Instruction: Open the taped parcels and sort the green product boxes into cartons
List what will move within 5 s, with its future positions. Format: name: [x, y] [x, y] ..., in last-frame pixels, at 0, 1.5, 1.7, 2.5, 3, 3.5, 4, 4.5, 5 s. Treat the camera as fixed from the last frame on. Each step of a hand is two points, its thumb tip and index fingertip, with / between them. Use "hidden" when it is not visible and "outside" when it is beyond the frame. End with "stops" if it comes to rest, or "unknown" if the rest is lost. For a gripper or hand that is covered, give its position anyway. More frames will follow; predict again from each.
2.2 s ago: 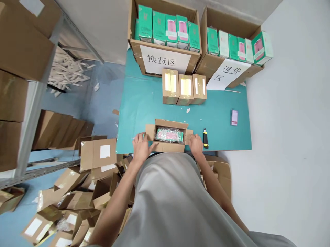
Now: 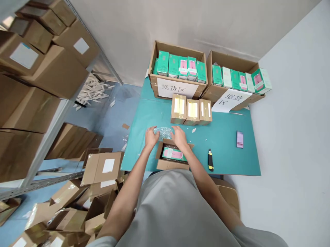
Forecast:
clear bubble wrap piece: [164, 132] [167, 147] stops
green product box with pink picture: [173, 154] [189, 136] [193, 135] [193, 142] [196, 142] [195, 141] [196, 141] stops
left hand: [159, 131]/[159, 127] [177, 146]/[175, 132] [185, 145]/[175, 130] [184, 150]/[183, 146] [182, 150]/[184, 149] [182, 149]/[186, 151] [185, 152]/[187, 150] [180, 145]/[185, 151] [188, 156]/[185, 152]
right hand: [172, 133]/[170, 128] [196, 132]/[200, 123] [197, 120]/[201, 117] [192, 132]/[196, 127] [206, 133]/[205, 127] [201, 131]/[204, 125] [203, 132]/[204, 126] [205, 134]/[208, 126] [206, 136]/[208, 127]

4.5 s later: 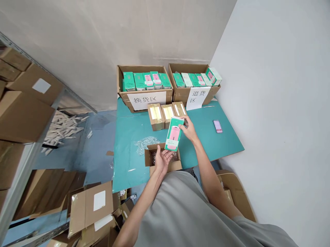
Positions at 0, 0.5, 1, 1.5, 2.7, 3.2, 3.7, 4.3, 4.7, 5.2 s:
green product box with pink picture: [174, 134] [174, 134] [173, 134] [170, 133] [171, 131] [173, 128] [174, 137] [185, 130] [178, 137] [185, 134]
left hand: [163, 144]/[169, 148] [171, 150]/[169, 148] [169, 150]/[166, 150] [160, 146]/[165, 149] [170, 147]/[167, 147] [158, 134]/[166, 136] [163, 127]/[171, 132] [172, 140]/[162, 129] [181, 123]/[171, 112] [190, 133]/[182, 126]
right hand: [178, 125]/[180, 119] [179, 126]/[180, 120] [180, 125]/[177, 121] [174, 126]/[173, 119] [174, 125]/[177, 118] [175, 135]/[175, 128] [178, 150]/[175, 146] [200, 123]/[197, 121] [186, 141]/[181, 148] [195, 136]/[190, 140]

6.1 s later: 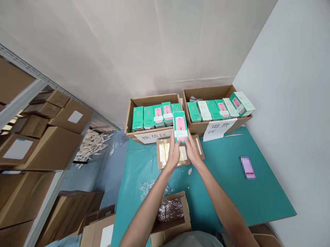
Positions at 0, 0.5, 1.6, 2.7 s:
open brown cardboard box: [170, 215] [170, 215] [170, 215] [176, 211]
clear bubble wrap piece: [152, 189] [152, 189] [152, 189] [179, 204]
green product box with pink picture: [180, 127] [177, 106] [178, 110] [178, 110]
left hand: [180, 137]/[176, 127] [178, 114]/[176, 110] unknown
right hand: [185, 136]/[183, 128] [181, 110]/[181, 109] [189, 202]/[194, 194] [191, 209]/[189, 192]

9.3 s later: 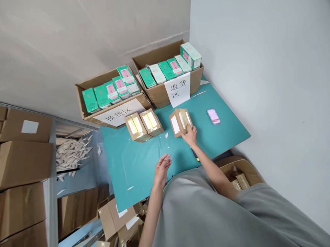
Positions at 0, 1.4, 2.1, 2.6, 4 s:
taped brown parcel with white labels: [181, 122] [170, 159] stops
left hand: [168, 157]/[167, 155] [163, 172]/[162, 169] [169, 176]/[168, 174] [155, 170]/[157, 170] [161, 168]/[162, 169]
right hand: [181, 132]/[188, 123] [183, 159]/[182, 158] [187, 160]/[186, 158] [179, 150]/[181, 152] [180, 154]/[185, 158]

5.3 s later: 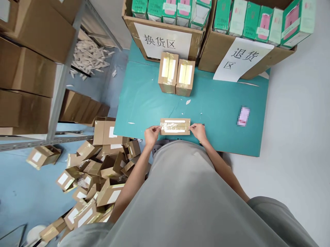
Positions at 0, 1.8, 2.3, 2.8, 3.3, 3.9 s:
taped brown parcel with white labels: [175, 126] [170, 126] [156, 125] [165, 126] [175, 124] [177, 124]
right hand: [189, 127]/[188, 129] [185, 127]/[184, 131] [142, 130]/[141, 131] [170, 128]/[168, 127] [190, 125]/[188, 126] [191, 134]/[190, 134]

